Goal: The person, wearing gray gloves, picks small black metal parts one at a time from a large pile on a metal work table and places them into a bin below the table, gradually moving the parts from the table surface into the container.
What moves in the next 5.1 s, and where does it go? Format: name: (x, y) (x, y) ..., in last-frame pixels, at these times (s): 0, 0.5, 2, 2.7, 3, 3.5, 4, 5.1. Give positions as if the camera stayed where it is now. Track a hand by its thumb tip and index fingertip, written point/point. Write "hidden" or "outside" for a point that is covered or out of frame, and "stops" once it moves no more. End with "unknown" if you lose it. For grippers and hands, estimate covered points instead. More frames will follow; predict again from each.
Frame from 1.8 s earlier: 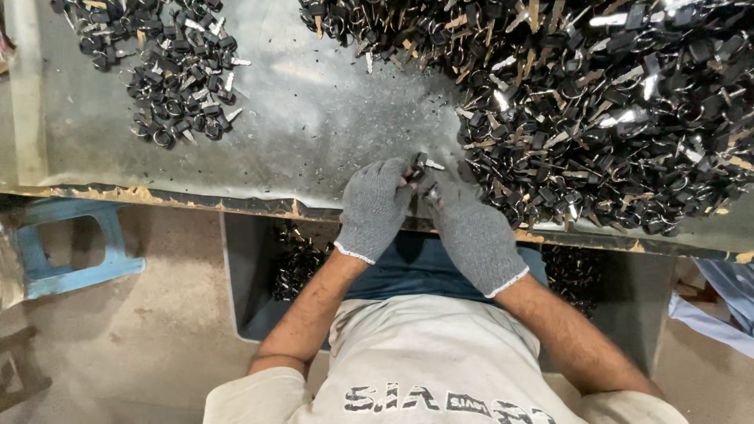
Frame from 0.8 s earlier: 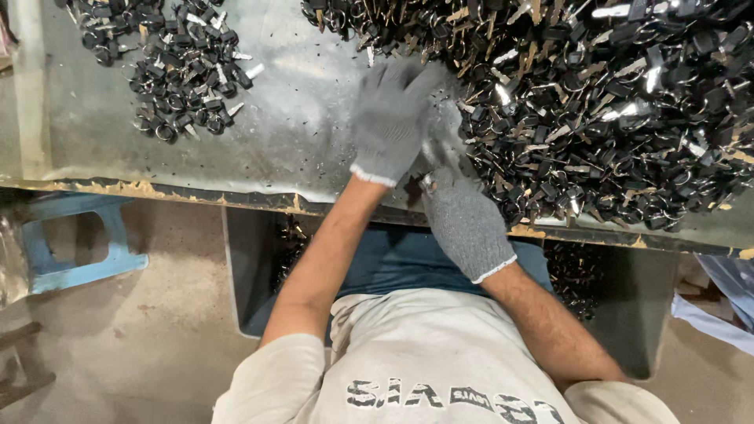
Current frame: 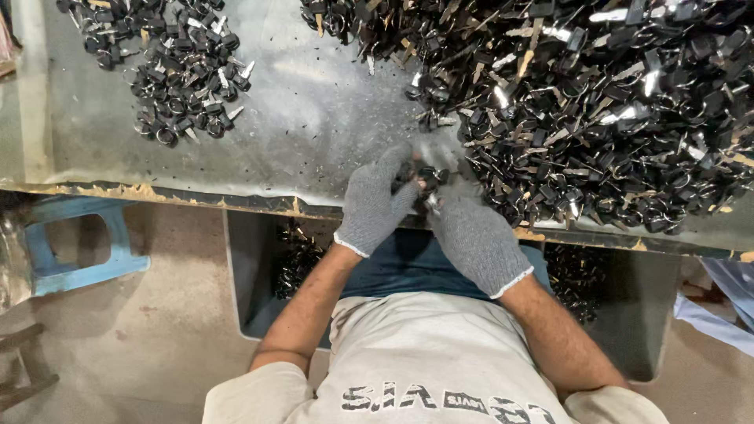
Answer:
black-headed keys on a ring: (422, 175) (421, 161) (409, 160) (421, 163) (419, 168) (408, 168) (411, 161) (412, 170)
small metal hand tool: (431, 201) (431, 181) (429, 203) (418, 181) (420, 179) (423, 177) hidden (419, 188)
left hand: (420, 185)/(415, 154) (407, 187)/(411, 163) (408, 188)/(402, 141) (401, 184)/(402, 164) (400, 186)/(403, 168) (403, 189)/(402, 170) (400, 191)/(408, 169) (398, 196)/(403, 172)
right hand: (434, 217)/(445, 204) (434, 203)/(441, 163) (432, 217)/(441, 157) (427, 189)/(435, 183) (432, 195)/(437, 185) (431, 197)/(429, 158) (427, 196)/(433, 190) (414, 211)/(418, 199)

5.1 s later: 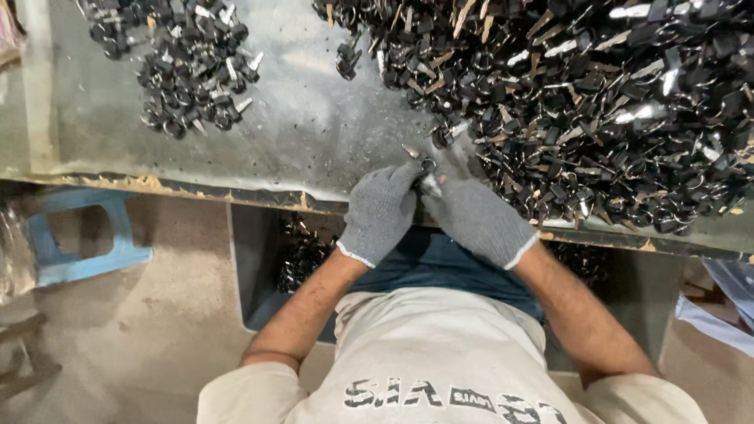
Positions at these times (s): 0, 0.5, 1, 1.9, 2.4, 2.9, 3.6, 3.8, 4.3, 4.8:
black-headed keys on a ring: (424, 166) (261, 61) stops
black-headed keys on a ring: (348, 60) (348, 60) (425, 166) (436, 162) (434, 166) (432, 178) (435, 169) stops
small metal hand tool: (430, 184) (427, 180) (426, 210) (433, 187) (437, 173) (439, 194) (467, 184) (443, 180) (432, 175) (448, 180)
left hand: (409, 192)/(415, 167) (341, 101)/(323, 66) (414, 169)/(420, 154) (417, 182)/(424, 165) (417, 183)/(418, 167) (412, 191)/(409, 183) (421, 182)/(418, 164) (415, 186)/(418, 164) (413, 181)/(413, 167) (414, 183)/(413, 169)
right hand: (425, 207)/(429, 195) (433, 193)/(448, 154) (431, 226)/(440, 193) (454, 192)/(463, 173) (441, 191)/(453, 183) (446, 207)/(455, 188) (459, 201)/(478, 191) (438, 202)/(451, 185) (434, 189)/(446, 183) (441, 196)/(445, 184)

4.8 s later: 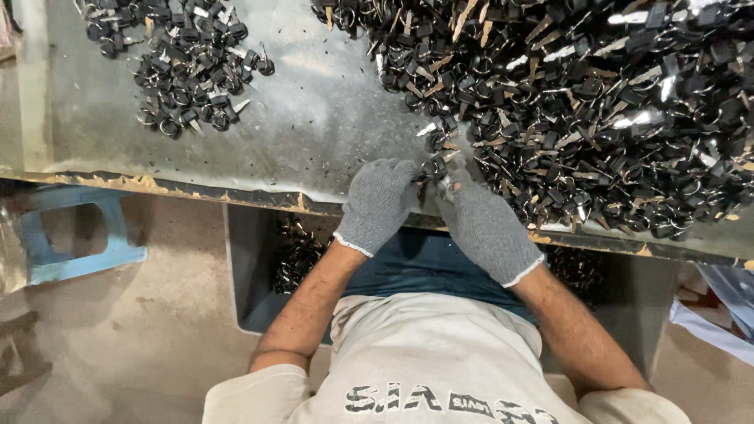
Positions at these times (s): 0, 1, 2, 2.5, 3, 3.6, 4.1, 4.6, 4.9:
black-headed keys on a ring: (432, 168) (246, 93) (246, 93) (246, 93) (246, 93) hidden hidden hidden hidden
black-headed keys on a ring: hidden (431, 173) (423, 179) (421, 161) (423, 163) (275, 109) (245, 94) stops
black-headed keys on a ring: (437, 131) (437, 131) (437, 131) (437, 131) (437, 131) (437, 131) (422, 164) (429, 170) (440, 172)
small metal hand tool: (445, 185) (442, 186) (438, 187) (446, 191) (430, 175) (427, 179) (438, 178) (442, 195) (424, 199)
left hand: (411, 187)/(411, 173) (427, 188)/(426, 161) (416, 199)/(406, 188) (412, 181)/(408, 158) (409, 182)/(415, 164) (374, 131)/(376, 104) (402, 183)/(401, 168) (406, 181)/(413, 164) (429, 163)/(445, 132)
right hand: (438, 201)/(443, 189) (446, 209)/(452, 198) (435, 201)/(441, 188) (442, 208)/(449, 189) (439, 194)/(445, 164) (431, 196)/(440, 159) (436, 196)/(445, 173) (436, 206)/(442, 192) (429, 213)/(441, 202)

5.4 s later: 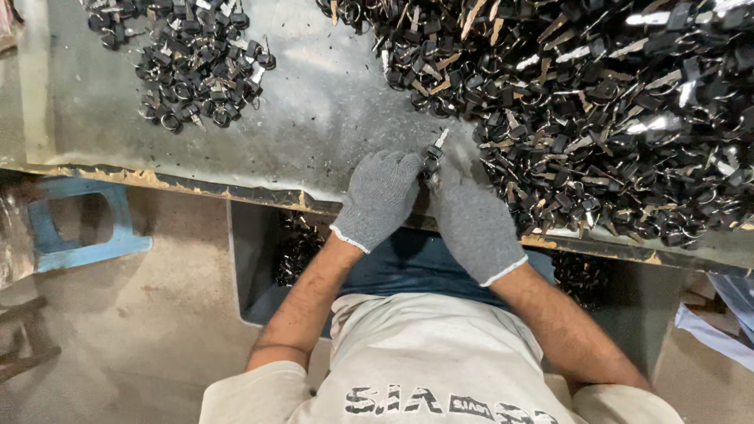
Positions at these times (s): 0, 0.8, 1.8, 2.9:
black-headed keys on a ring: (431, 159) (437, 162) (438, 165) (338, 119)
small metal hand tool: (434, 179) (439, 180) (455, 170) (440, 186)
left hand: (416, 182)/(418, 168) (419, 184)/(422, 171) (418, 187)/(412, 171) (362, 145)/(359, 124)
right hand: (439, 196)/(451, 154) (455, 191)/(463, 182) (444, 186)/(454, 181) (442, 204)/(441, 180)

